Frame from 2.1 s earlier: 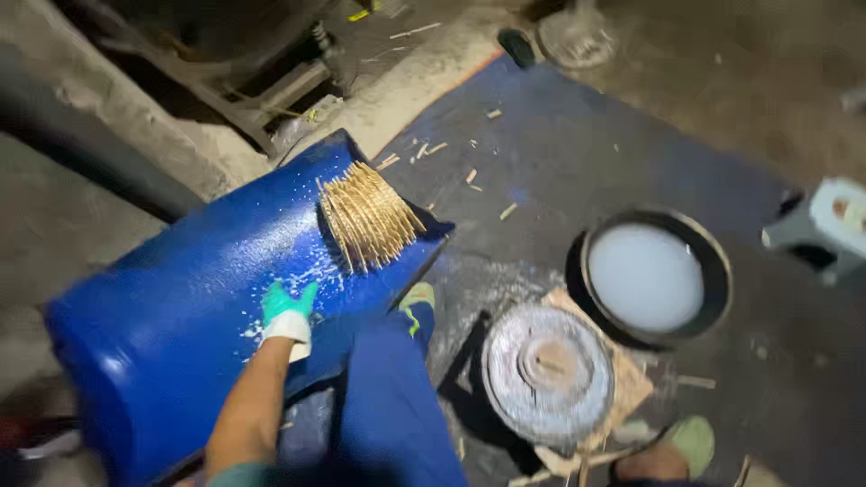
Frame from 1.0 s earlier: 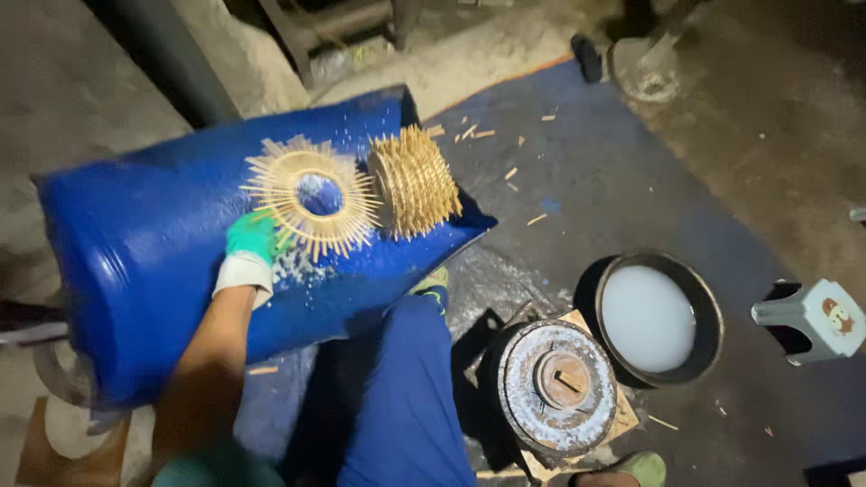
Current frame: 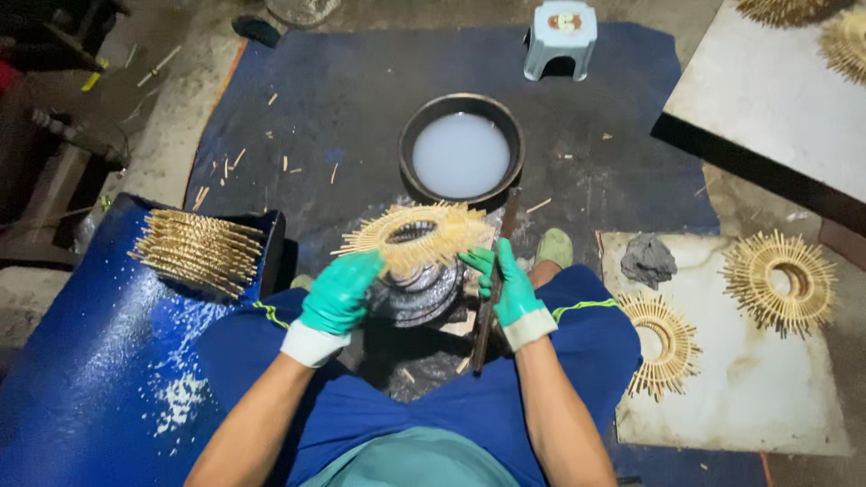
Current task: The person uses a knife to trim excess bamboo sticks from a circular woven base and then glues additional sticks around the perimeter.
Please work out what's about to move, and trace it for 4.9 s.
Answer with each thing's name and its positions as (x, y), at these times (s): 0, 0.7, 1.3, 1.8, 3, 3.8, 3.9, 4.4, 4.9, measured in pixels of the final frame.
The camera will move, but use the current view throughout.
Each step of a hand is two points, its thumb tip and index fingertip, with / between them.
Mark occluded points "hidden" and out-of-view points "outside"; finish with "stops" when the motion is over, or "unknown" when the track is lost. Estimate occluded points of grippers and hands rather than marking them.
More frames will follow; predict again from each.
woven bamboo sunburst ring: (414, 235) (412, 258) (405, 263) (415, 262) (411, 273) (406, 273) (407, 273) (407, 278) (415, 274)
long dark flat knife: (495, 280) (479, 289) (485, 273) (479, 274) (497, 287) (478, 252) stops
left hand: (358, 279)/(376, 260) (365, 281)/(339, 269) (367, 290)/(362, 279) (375, 282)/(363, 268) (419, 289)/(425, 265) (417, 288)/(420, 262) (416, 287)/(420, 261) (415, 301)/(422, 270) (410, 291)/(420, 271)
right hand: (506, 248)/(476, 254) (465, 279)/(467, 282) (474, 264)/(473, 274) (465, 266)/(472, 271) (490, 270)/(508, 277) (440, 262)/(470, 249) (439, 265)/(472, 259) (438, 260)/(466, 255) (443, 263)/(471, 261)

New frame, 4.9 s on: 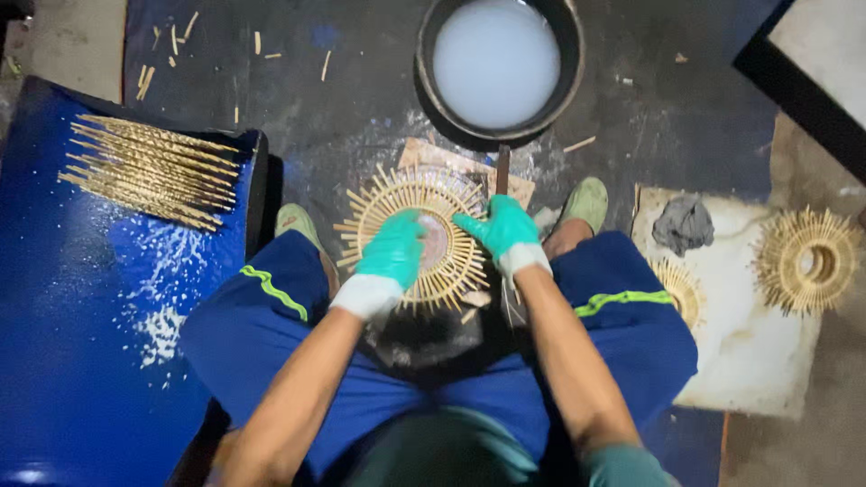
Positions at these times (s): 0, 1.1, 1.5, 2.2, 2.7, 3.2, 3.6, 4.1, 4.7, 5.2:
woven bamboo sunburst ring: (418, 239) (419, 245) (434, 242) (431, 230) (440, 229) (443, 231) (440, 230) (437, 228) (443, 213) (432, 220)
round metal turntable mould: (424, 234) (424, 234) (424, 234) (431, 221) (439, 221) (443, 224) (440, 225) (437, 223) (445, 214) (434, 219)
left hand: (413, 261)/(425, 238) (413, 223)/(412, 210) (414, 219)/(412, 205) (372, 200)/(377, 192) (392, 220)/(397, 217) (397, 233)/(403, 210) (429, 254)/(404, 205) (417, 218)/(412, 185) (395, 209)/(394, 191) (433, 208)/(424, 200)
right hand: (455, 229)/(486, 222) (420, 228)/(434, 230) (438, 230)/(443, 230) (496, 161)/(509, 181) (544, 132)/(550, 154) (556, 128)/(560, 152) (437, 199)/(462, 199) (424, 196)/(451, 192) (541, 111)/(544, 136) (444, 186)/(464, 200)

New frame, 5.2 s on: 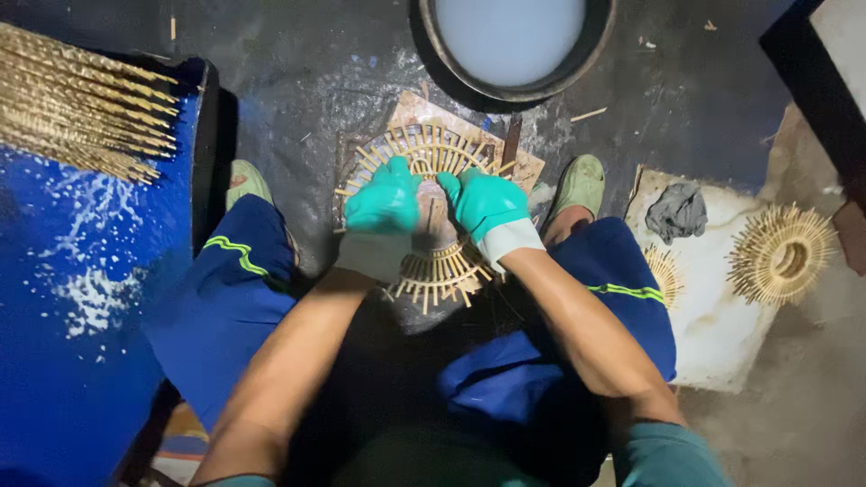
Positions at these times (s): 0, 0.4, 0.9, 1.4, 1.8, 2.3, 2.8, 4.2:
woven bamboo sunburst ring: (430, 216) (436, 215) (435, 215) (431, 214) (410, 177) (427, 192) (412, 178) (390, 214)
round metal turntable mould: (430, 212) (436, 215) (435, 215) (431, 216) (408, 202) stops
left hand: (434, 205)/(424, 194) (381, 190)/(375, 182) (407, 216)/(402, 175) (398, 220)/(389, 184) (417, 287)/(451, 235) (330, 226)/(346, 192) (336, 178)/(330, 156) (380, 226)/(387, 212)
right hand: (447, 179)/(466, 195) (496, 145)/(508, 171) (455, 178)/(475, 194) (495, 171)/(508, 187) (593, 223)/(572, 240) (558, 222)/(572, 188) (472, 195)/(474, 195) (515, 181)/(515, 193)

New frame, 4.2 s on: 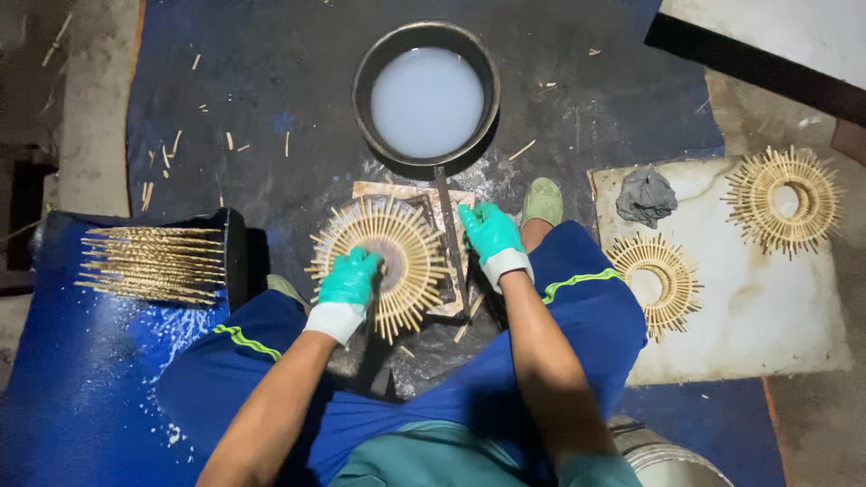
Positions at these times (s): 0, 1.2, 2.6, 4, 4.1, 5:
woven bamboo sunburst ring: (380, 265) (392, 242) (395, 256) (388, 267) (386, 255) (382, 259)
left hand: (374, 276)/(378, 265) (310, 249)/(333, 252) (322, 264)/(328, 266) (380, 199)/(375, 200) (383, 209)/(372, 199) (352, 225)/(334, 220)
right hand: (464, 206)/(476, 217) (460, 216)/(458, 217) (459, 225)/(457, 229) (409, 210)/(414, 208) (397, 206)/(414, 209) (442, 194)/(459, 207)

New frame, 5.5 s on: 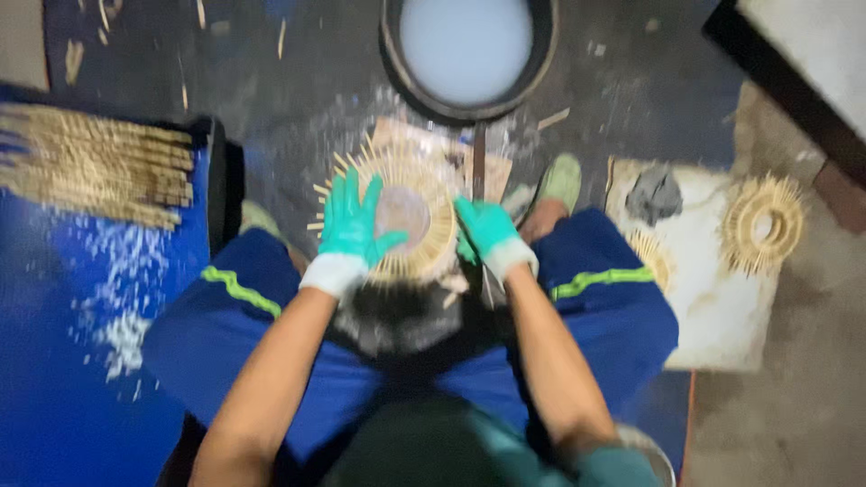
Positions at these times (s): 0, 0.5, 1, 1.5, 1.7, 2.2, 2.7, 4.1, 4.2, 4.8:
long dark flat knife: (479, 211) (470, 216) (509, 262) (523, 318) (501, 323) (505, 325) (502, 322) (518, 312) (520, 310) (499, 313)
left hand: (404, 243)/(372, 183) (404, 241)/(383, 189) (413, 240)/(404, 185) (425, 244)/(402, 184) (425, 245)/(402, 182) (417, 254)/(410, 190) (418, 251)/(419, 192) (399, 249)/(411, 198) (408, 247)/(401, 193) (419, 245)/(408, 184)
right hand: (460, 204)/(461, 228) (465, 225)/(488, 212) (528, 204)/(517, 203) (518, 281)/(518, 249) (498, 286)/(492, 267) (496, 288)/(486, 275) (501, 290)/(491, 273) (515, 278)/(506, 257) (516, 277)/(508, 257) (494, 280)/(482, 268)

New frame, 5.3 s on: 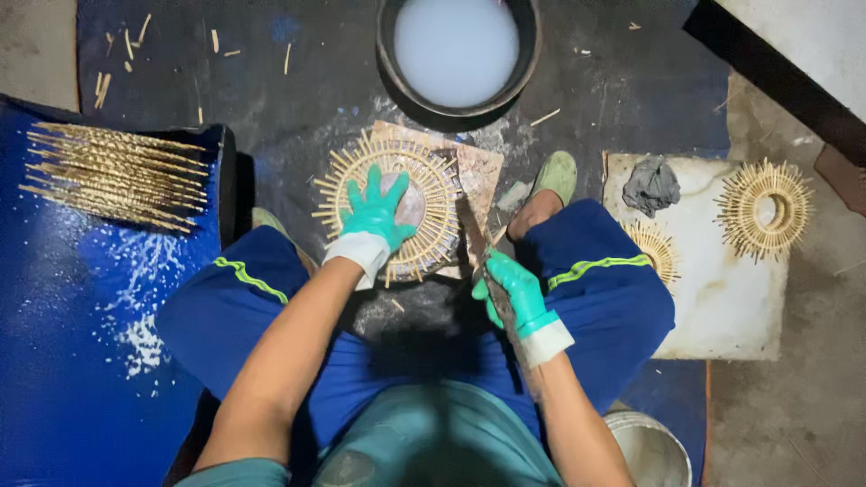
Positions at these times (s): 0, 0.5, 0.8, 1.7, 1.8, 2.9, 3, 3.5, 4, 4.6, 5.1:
woven bamboo sunburst ring: (390, 207) (391, 203) (398, 198) (399, 208) (403, 206) (404, 215) (403, 215) (400, 220) (397, 215) (402, 214) (407, 225)
long dark flat knife: (498, 295) (521, 297) (565, 282) (533, 285) (541, 290) (540, 290) (535, 278) (516, 272) (483, 301) (522, 212) (484, 201)
left hand: (413, 231)/(406, 174) (412, 238)/(401, 179) (420, 230)/(406, 170) (415, 241)/(425, 193) (415, 239)/(427, 191) (410, 249)/(416, 196) (406, 252)/(418, 204) (416, 251)/(405, 190) (420, 248)/(404, 188) (341, 219)/(315, 204) (305, 215)/(315, 219)
right hand: (495, 263)/(480, 255) (523, 248)/(522, 227) (506, 249)/(504, 229) (479, 258)/(475, 247) (481, 260)/(476, 246) (487, 253)/(482, 243) (487, 259)/(485, 249) (497, 258)/(498, 233) (478, 275)/(464, 272) (510, 202)/(527, 183) (485, 208)/(493, 182)

